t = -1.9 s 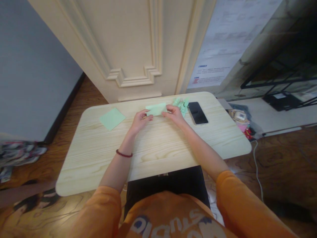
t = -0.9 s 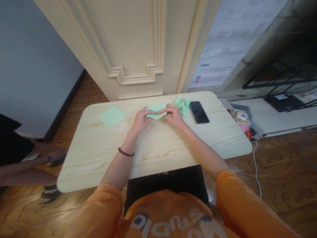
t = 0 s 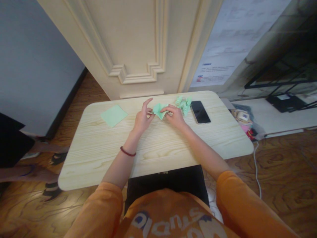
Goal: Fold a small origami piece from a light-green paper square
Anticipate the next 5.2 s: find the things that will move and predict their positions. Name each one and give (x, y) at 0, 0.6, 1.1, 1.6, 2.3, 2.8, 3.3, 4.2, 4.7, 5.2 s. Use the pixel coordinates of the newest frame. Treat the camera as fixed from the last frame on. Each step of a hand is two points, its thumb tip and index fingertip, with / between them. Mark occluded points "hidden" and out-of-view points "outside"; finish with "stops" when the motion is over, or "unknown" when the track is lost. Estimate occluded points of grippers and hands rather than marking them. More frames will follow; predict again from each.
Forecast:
light-green origami paper: (159, 111) (159, 109) (159, 110) (159, 109) (159, 112) (159, 114) (160, 116) (162, 118) (156, 111) (156, 111)
left hand: (154, 115)/(152, 101) (159, 112)/(156, 112) (160, 113)/(155, 111) (159, 112)/(154, 106) (157, 110)/(156, 106) (159, 111)/(158, 109) (160, 114)/(159, 111) (160, 115)/(158, 114) (153, 109)/(150, 108) (157, 111)/(153, 108)
right hand: (166, 114)/(160, 113) (161, 112)/(161, 110) (160, 111)/(162, 113) (160, 113)/(162, 112) stops

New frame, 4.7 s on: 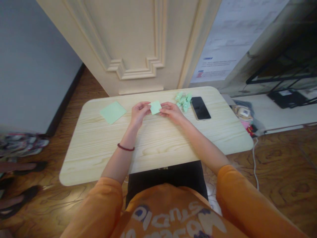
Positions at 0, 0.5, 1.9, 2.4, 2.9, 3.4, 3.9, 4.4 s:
left hand: (152, 105)/(149, 104) (156, 107)/(152, 104) (152, 102)/(152, 98) (159, 109)/(156, 102) (159, 108)/(154, 101) (150, 101)/(146, 96) (157, 107)/(153, 107) (157, 107)/(153, 109)
right hand: (159, 111)/(161, 106) (159, 111)/(161, 106) (159, 109)/(160, 106) (158, 114)/(162, 107) (157, 116)/(161, 110) (157, 117)/(160, 110) (157, 114)/(160, 111) (158, 110)/(161, 111)

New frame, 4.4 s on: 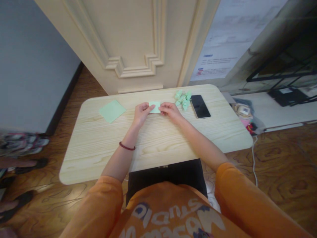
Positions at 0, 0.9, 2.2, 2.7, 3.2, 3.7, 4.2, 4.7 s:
light-green origami paper: (155, 107) (156, 105) (157, 106) (156, 110) (157, 103) (159, 103) (159, 102) (159, 106)
left hand: (156, 106)/(153, 107) (155, 104)/(154, 105) (161, 111)/(157, 107) (157, 105)/(155, 105) (156, 105)/(154, 104) (158, 106)/(156, 104) (156, 103)/(156, 104) (161, 111)/(157, 104)
right hand: (158, 109)/(161, 109) (159, 106)/(162, 108) (157, 115)/(159, 115) (156, 117)/(159, 118) (157, 107)/(161, 111) (162, 100)/(163, 102) (161, 102)/(162, 102) (162, 103)/(162, 102)

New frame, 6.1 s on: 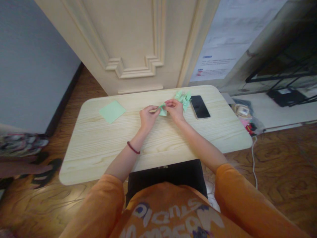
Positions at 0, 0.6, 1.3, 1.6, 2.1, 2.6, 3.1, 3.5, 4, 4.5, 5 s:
light-green origami paper: (162, 109) (158, 109) (158, 109) (158, 109) (156, 108) (158, 109) (157, 110) (156, 111) (157, 110) stops
left hand: (160, 109)/(160, 109) (158, 107)/(156, 108) (159, 106)/(157, 107) (159, 106)/(157, 108) (157, 106)/(154, 106) (160, 107)/(157, 108) (159, 106)/(157, 107) (155, 105)/(154, 107) (157, 105)/(156, 107) (159, 107)/(158, 109) (160, 109)/(158, 109)
right hand: (163, 107)/(165, 103) (162, 109)/(160, 109) (159, 109)/(164, 106) (158, 110)/(160, 109) (159, 108)/(163, 107) (161, 108)/(163, 111) (161, 110)/(160, 112) (157, 110)/(157, 113) (159, 111)/(160, 106) (158, 114)/(160, 111) (159, 113)/(161, 110)

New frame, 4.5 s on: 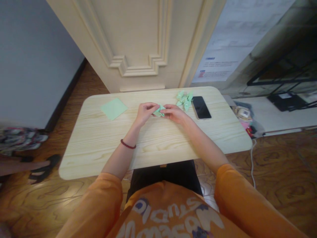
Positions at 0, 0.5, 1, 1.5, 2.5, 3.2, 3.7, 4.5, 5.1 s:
left hand: (161, 106)/(160, 108) (162, 108)/(160, 108) (162, 108)/(159, 109) (161, 106)/(158, 107) (162, 106)/(159, 108) (164, 110)/(161, 107) (164, 112)/(159, 108) stops

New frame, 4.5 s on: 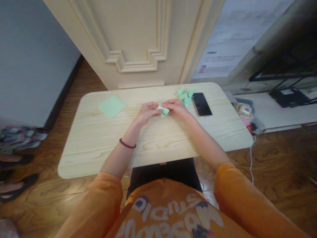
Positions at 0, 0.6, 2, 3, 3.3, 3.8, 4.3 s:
left hand: (165, 111)/(159, 108) (164, 110)/(159, 108) (164, 111)/(160, 108) (162, 110)/(158, 107) (161, 106)/(157, 103) stops

